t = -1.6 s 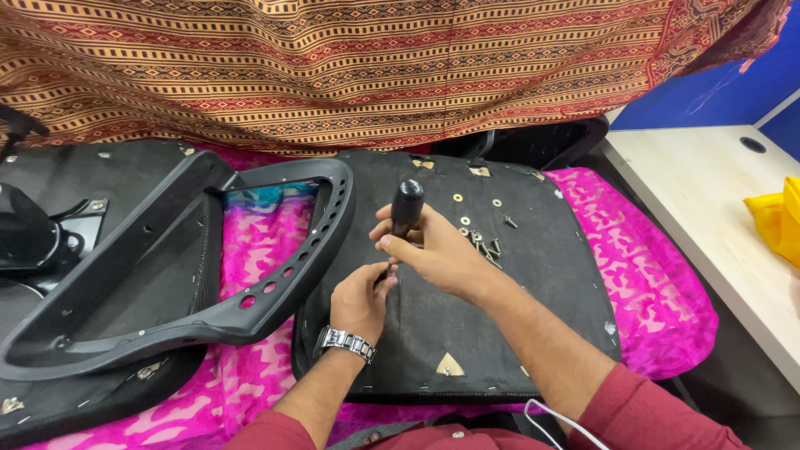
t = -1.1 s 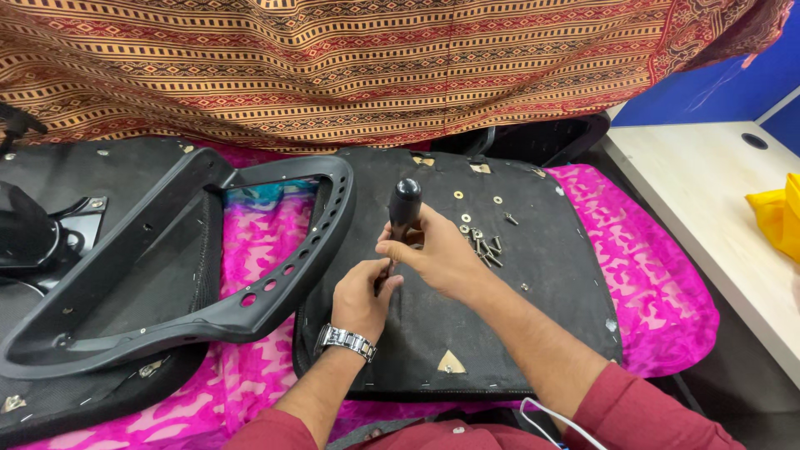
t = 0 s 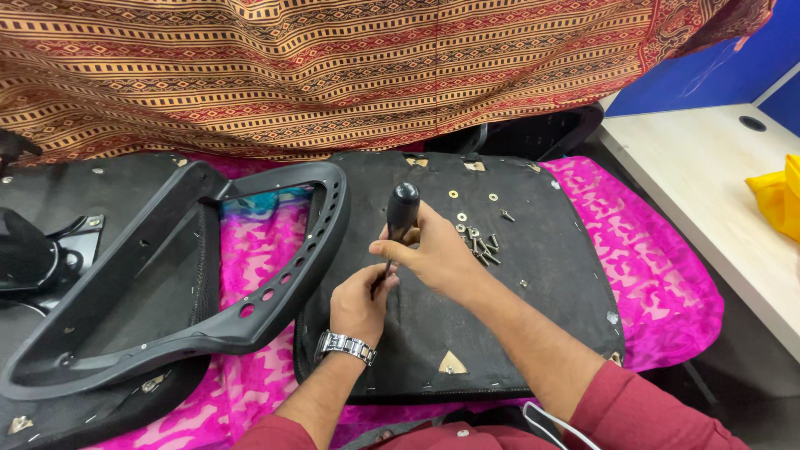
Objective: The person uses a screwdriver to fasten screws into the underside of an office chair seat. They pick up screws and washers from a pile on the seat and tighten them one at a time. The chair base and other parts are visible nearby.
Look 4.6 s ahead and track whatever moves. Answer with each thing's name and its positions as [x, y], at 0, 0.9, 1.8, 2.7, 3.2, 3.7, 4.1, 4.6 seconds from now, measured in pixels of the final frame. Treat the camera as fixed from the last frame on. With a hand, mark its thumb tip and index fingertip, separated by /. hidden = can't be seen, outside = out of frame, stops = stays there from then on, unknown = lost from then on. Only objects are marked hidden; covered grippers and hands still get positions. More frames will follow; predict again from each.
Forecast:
right hand: [378, 246]/[391, 229] [373, 255]/[372, 247] [384, 249]/[375, 229] [377, 251]/[385, 236] [383, 251]/[375, 226] [377, 252]/[380, 240] [378, 250]/[386, 231] [375, 252]/[371, 229]

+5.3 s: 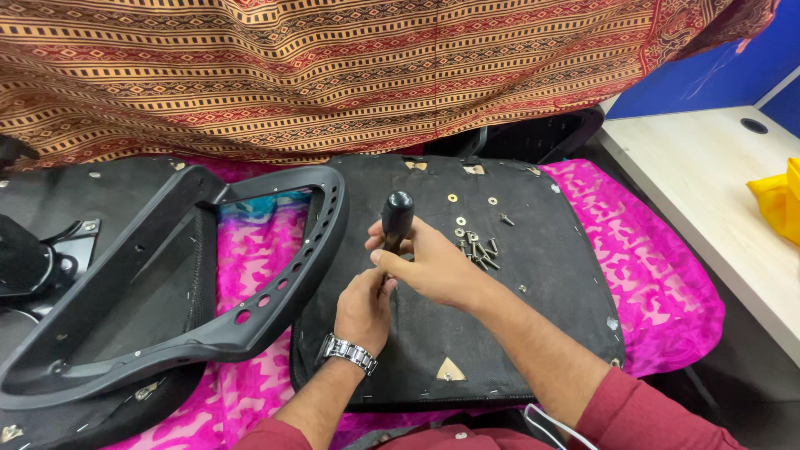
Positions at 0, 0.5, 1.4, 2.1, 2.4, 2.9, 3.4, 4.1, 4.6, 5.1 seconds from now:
right hand: [376, 259]/[374, 237] [380, 256]/[380, 239] [375, 258]/[370, 236] [376, 252]/[373, 231] [378, 253]/[386, 237] [379, 261]/[372, 239] [375, 255]/[379, 241] [373, 259]/[373, 245] [376, 257]/[389, 244] [379, 261]/[369, 242]

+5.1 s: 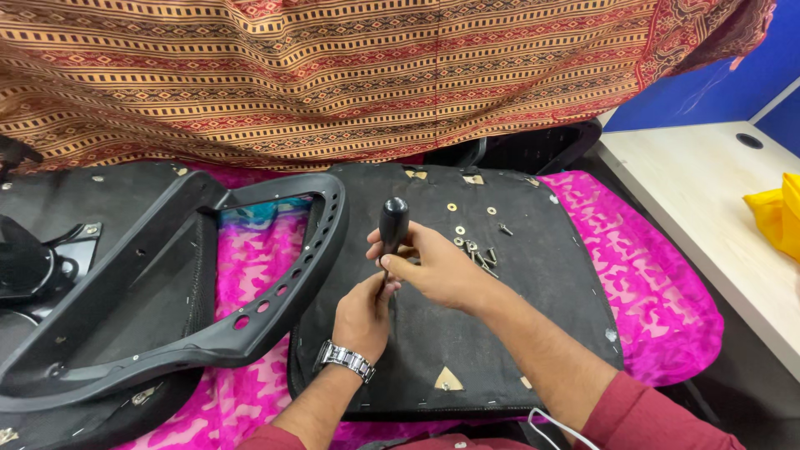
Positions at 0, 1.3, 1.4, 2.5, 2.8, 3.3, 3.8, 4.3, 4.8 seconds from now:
right hand: [382, 263]/[372, 244] [381, 261]/[380, 240] [381, 262]/[376, 247] [380, 267]/[379, 254] [381, 263]/[381, 241] [380, 266]/[382, 252] [381, 264]/[395, 251] [378, 265]/[392, 248] [383, 265]/[379, 249]

